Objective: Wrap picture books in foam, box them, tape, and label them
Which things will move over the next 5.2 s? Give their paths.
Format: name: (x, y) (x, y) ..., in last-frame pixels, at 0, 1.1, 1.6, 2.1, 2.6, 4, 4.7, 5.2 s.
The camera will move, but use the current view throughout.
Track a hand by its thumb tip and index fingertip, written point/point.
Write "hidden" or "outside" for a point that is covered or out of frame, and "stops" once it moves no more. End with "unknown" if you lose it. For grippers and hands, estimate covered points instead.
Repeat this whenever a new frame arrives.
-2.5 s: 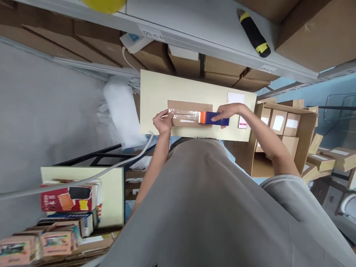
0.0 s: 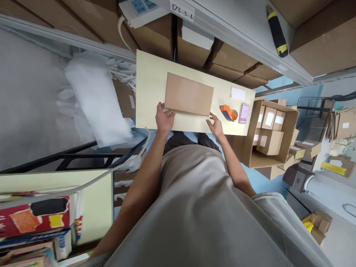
small brown cardboard box: (189, 95) (183, 94) (183, 94) (183, 94) (183, 94) (180, 86) (191, 92) (192, 88)
orange and blue tape dispenser: (229, 113) (225, 125) (223, 136) (224, 140) (228, 132) (221, 124) (223, 129) (221, 130)
left hand: (176, 112)/(164, 101) (222, 134)/(218, 133) (217, 136)/(213, 129) (221, 137)/(216, 136) (199, 130)/(198, 131) (197, 104)/(182, 94) (200, 109)/(185, 98) (202, 101)/(185, 93)
right hand: (209, 120)/(209, 113) (225, 133)/(219, 132) (224, 141)/(223, 139) (225, 145)/(228, 143) (230, 138)/(233, 136) (220, 128)/(222, 127) (221, 134)/(222, 132) (219, 136)/(219, 134)

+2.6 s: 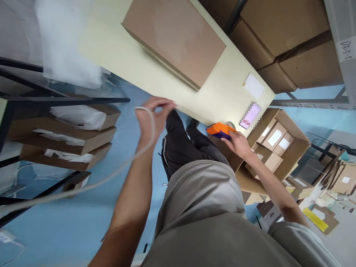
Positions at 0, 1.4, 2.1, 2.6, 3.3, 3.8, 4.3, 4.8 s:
small brown cardboard box: (175, 39) (177, 23) (191, 45) (197, 45) (199, 48) (193, 58) (188, 68) (188, 68)
orange and blue tape dispenser: (221, 131) (217, 117) (216, 124) (213, 124) (234, 91) (197, 105) (191, 113) (220, 111)
left hand: (177, 105)/(175, 107) (192, 66)/(176, 42) (192, 74)/(179, 51) (203, 68)/(183, 47) (202, 69)/(186, 50) unknown
right hand: (220, 140)/(224, 140) (213, 123)/(216, 123) (211, 131)/(214, 129) (207, 133)/(209, 130) (238, 97)/(235, 96) (203, 113)/(197, 108) (187, 121)/(182, 116) (222, 120)/(219, 112)

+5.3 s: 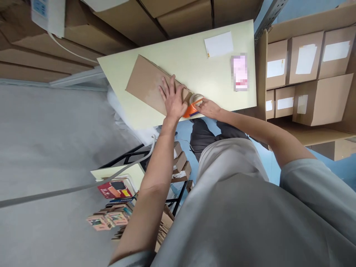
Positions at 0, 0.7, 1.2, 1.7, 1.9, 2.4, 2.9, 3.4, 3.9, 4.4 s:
small brown cardboard box: (156, 85) (161, 90) (160, 89) (161, 89) (162, 90) (158, 84) (144, 85) (151, 97) (133, 91) (141, 93)
orange and blue tape dispenser: (193, 107) (222, 85) (203, 84) (204, 65) (212, 76) stops
left hand: (194, 100)/(188, 86) (192, 108)/(190, 96) (192, 108)/(190, 97) (190, 112)/(190, 99) (191, 114)/(190, 99) (188, 113)/(180, 92) (188, 113)/(183, 92) (156, 52)/(153, 47) (131, 88)/(138, 94) (146, 91)/(144, 93)
right hand: (203, 108)/(197, 105) (219, 86)/(223, 91) (197, 88)/(207, 91) (206, 73)/(206, 71) (210, 81)/(212, 78) (193, 104)/(190, 104) (187, 98)/(185, 98) (198, 101)/(192, 112) (181, 95)/(186, 104) (177, 99)/(187, 103)

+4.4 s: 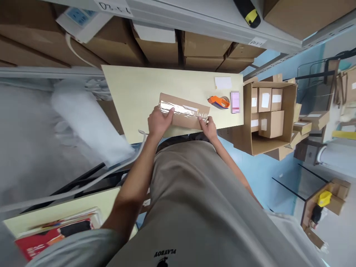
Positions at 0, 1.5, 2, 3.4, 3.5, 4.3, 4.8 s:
small brown cardboard box: (184, 112) (180, 107) (177, 104) stops
orange and blue tape dispenser: (219, 102) (219, 102) (219, 103) outside stops
left hand: (173, 109)/(163, 109) (169, 126)/(160, 114) (173, 118)/(159, 101) (218, 79)/(214, 75) (216, 81)/(212, 78) (216, 89)/(213, 87) (212, 88)/(209, 84)
right hand: (198, 117)/(203, 121) (198, 122)/(199, 116) (220, 110)/(219, 104) (204, 10)/outside (213, 27)/(199, 13) (225, 86)/(223, 86) (224, 85)/(223, 83)

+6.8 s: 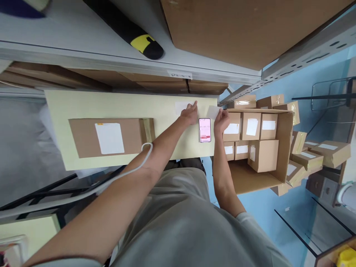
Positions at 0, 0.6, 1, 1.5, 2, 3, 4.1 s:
white shipping label: (214, 113) (153, 134) (91, 164) outside outside hidden outside
left hand: (201, 122)/(200, 108) (159, 141)/(162, 139) (104, 161)/(121, 155) (36, 159)/(60, 156) outside/(33, 185) outside/(3, 213) outside/(2, 223)
right hand: (222, 108)/(218, 110) (159, 147)/(155, 144) (119, 161)/(130, 144) (57, 189)/(85, 162) outside/(26, 177) outside outside/(22, 203)

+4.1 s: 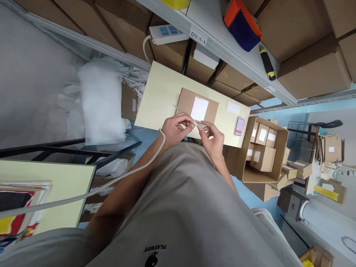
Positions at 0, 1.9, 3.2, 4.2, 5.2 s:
white shipping label: (197, 124) (197, 118) (199, 121) (199, 119) (196, 111)
left hand: (197, 126)/(193, 126) (155, 77)/(153, 75) (198, 118)/(191, 120) (196, 115)/(190, 118) (189, 106)/(188, 111)
right hand: (197, 126)/(197, 120) (204, 119)/(204, 122) (206, 123)/(205, 125) (204, 119)/(203, 124) (204, 110)/(202, 117)

